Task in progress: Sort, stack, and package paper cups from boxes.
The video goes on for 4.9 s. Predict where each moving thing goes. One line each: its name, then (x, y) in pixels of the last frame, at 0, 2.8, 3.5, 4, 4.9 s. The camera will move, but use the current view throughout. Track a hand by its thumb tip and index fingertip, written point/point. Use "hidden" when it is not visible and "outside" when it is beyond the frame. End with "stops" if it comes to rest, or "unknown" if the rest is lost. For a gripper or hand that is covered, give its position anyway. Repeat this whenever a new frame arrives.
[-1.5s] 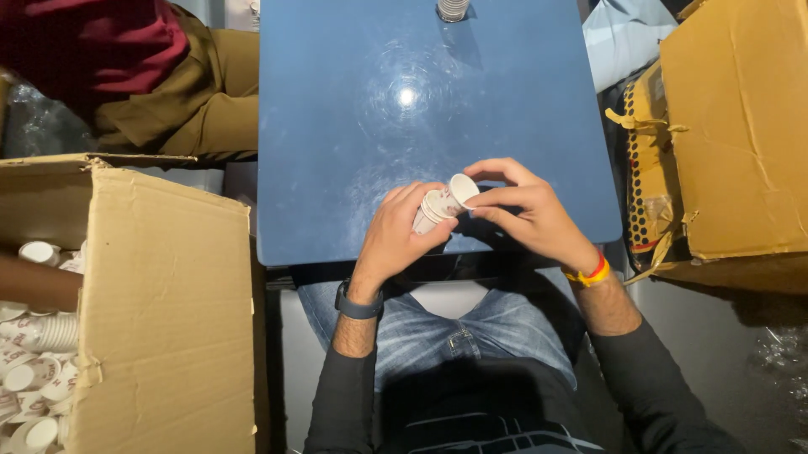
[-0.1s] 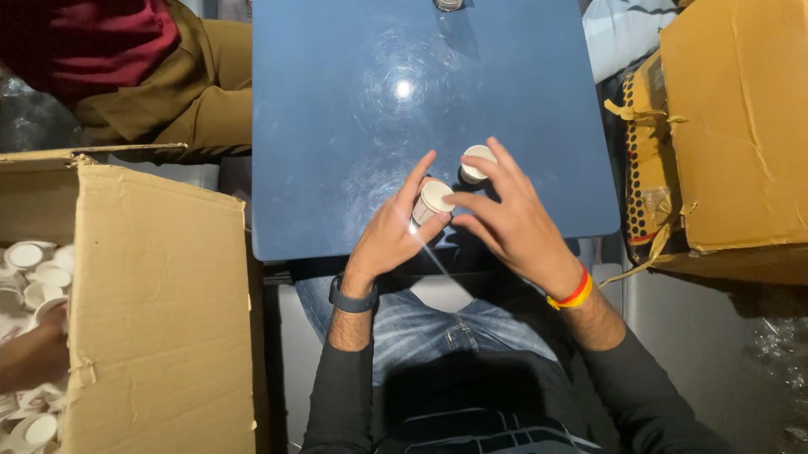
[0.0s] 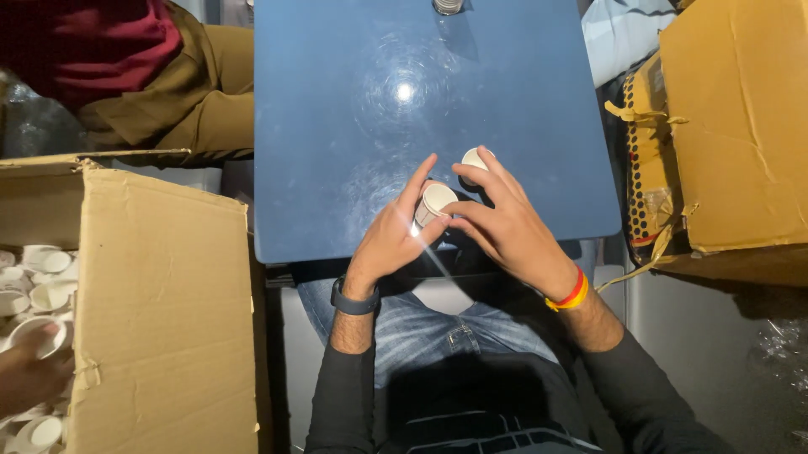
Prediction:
small stack of paper cups: hidden hidden (448, 282) (443, 267) (435, 266)
white paper cup: hidden hidden (491, 332) (556, 233) (483, 223)
left hand: (449, 220)/(431, 156) (496, 250)/(494, 219) (453, 289)/(450, 267) (441, 270)/(442, 250) (442, 267)/(445, 239)

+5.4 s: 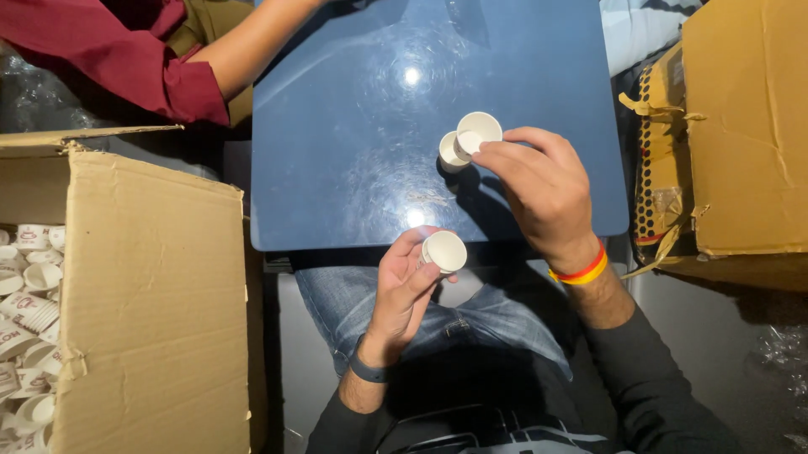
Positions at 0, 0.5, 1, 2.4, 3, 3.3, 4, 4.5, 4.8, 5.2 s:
white paper cup: (477, 135) (457, 150) hidden hidden hidden hidden hidden hidden hidden hidden
white paper cup: hidden hidden hidden hidden hidden hidden hidden hidden (496, 125) (473, 143)
left hand: (436, 264)/(439, 231) (437, 260)/(439, 228) (448, 259)/(429, 230) (440, 178)/(428, 168) (444, 187)/(434, 184) (453, 208)/(449, 198) (449, 224)/(458, 169) (459, 229)/(464, 188) (448, 218)/(446, 166) (449, 214)/(434, 157)
right hand: (495, 165)/(482, 149) (465, 272)/(459, 254) (477, 170)/(477, 146) unknown

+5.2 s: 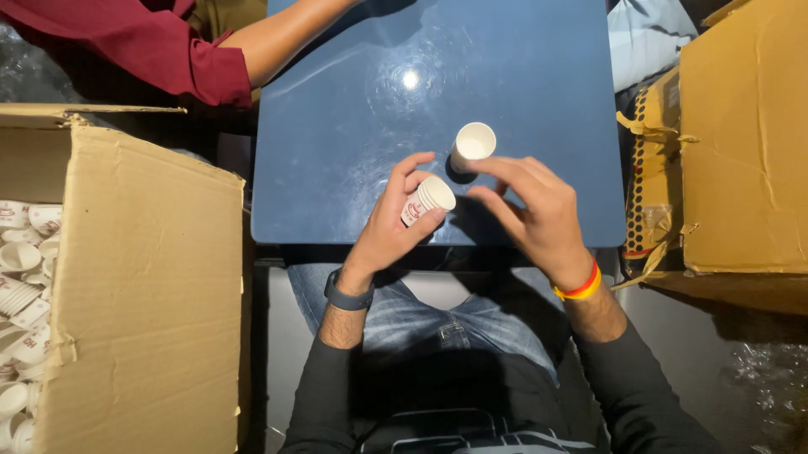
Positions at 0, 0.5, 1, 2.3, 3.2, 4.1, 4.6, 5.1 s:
white paper cup: hidden (489, 124) (472, 142) hidden hidden hidden hidden hidden
left hand: (444, 213)/(432, 155) (443, 213)/(425, 154) (443, 212)/(422, 151) (433, 212)/(421, 154) (429, 210)/(429, 155) (439, 206)/(439, 171) (439, 208)/(443, 187) (442, 217)/(445, 188)
right hand: (472, 189)/(473, 157) (509, 138)/(513, 125) (468, 199)/(466, 170) (461, 208)/(467, 160) unknown

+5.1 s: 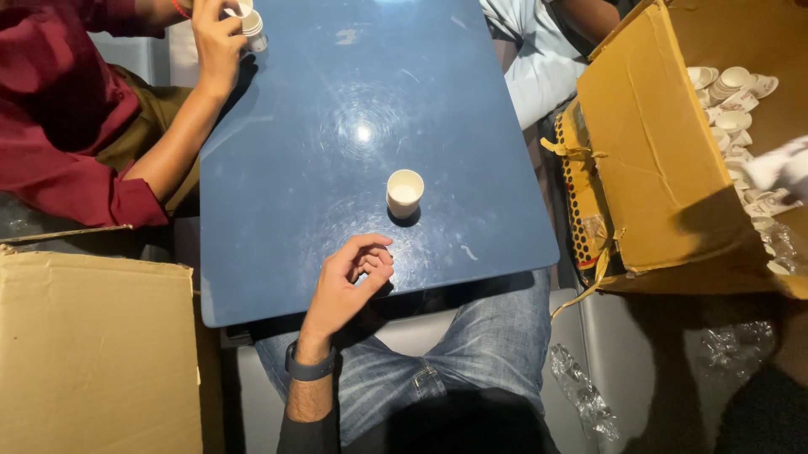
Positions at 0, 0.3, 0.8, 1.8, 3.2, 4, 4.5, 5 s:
stack of printed paper cups: (780, 168) (449, 262) (447, 242) (367, 265) (363, 258) (361, 261) stops
white paper cup: hidden hidden hidden (439, 196) (401, 189) hidden hidden hidden
left hand: (389, 271)/(388, 243) (411, 302)/(397, 231) (384, 288)/(385, 245) (385, 276)/(377, 239) (381, 266)/(372, 234) (381, 268)/(365, 228) (381, 269)/(369, 240) (385, 269)/(373, 240)
right hand: (763, 206)/(743, 190) (465, 262)/(440, 255) (458, 238)/(446, 216) (444, 218)/(446, 213) (393, 268)/(391, 254) (392, 270)/(388, 257) (408, 213)/(411, 193) (434, 199)/(440, 194)

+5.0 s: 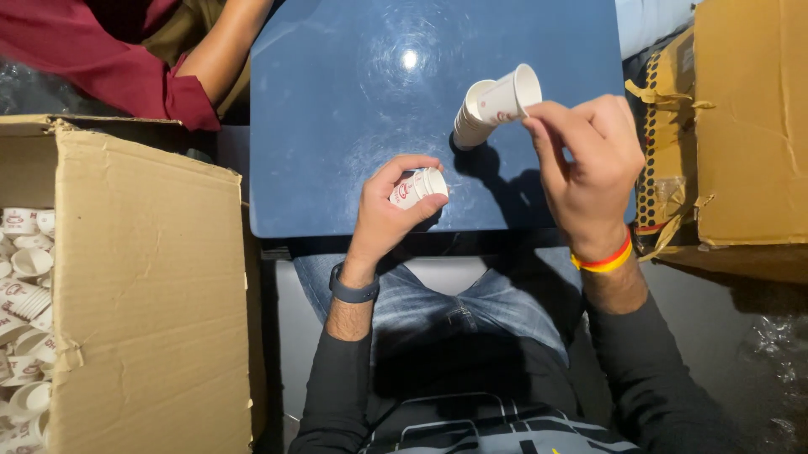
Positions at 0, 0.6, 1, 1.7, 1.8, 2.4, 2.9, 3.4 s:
white paper cup: (510, 96) (492, 87) (492, 87) hidden hidden hidden hidden hidden
white paper cup: hidden hidden (517, 59) (478, 88) (478, 88) hidden hidden hidden
white paper cup: hidden hidden hidden hidden hidden (504, 57) (487, 101) (487, 101)
left hand: (443, 198)/(434, 164) (438, 195)/(430, 162) (437, 195)/(430, 156) (436, 196)/(431, 161) (435, 196)/(431, 162) (436, 198)/(433, 163) (418, 187)/(431, 158) (424, 205)/(439, 161)
right hand: (525, 119)/(536, 114) (443, 213)/(441, 195) (527, 98)/(541, 88) (528, 67)/(535, 58) (531, 72)/(531, 60) (532, 75)/(524, 61) (458, 198)/(457, 160) (442, 219)/(439, 203)

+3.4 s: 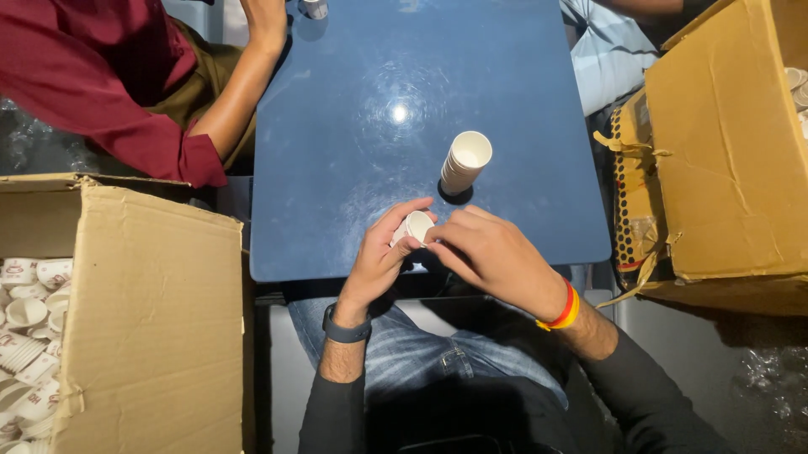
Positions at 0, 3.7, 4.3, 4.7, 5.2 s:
left hand: (418, 241)/(430, 202) (489, 206)/(455, 158) (475, 210)/(454, 167) (474, 209)/(450, 167) (473, 210)/(448, 169)

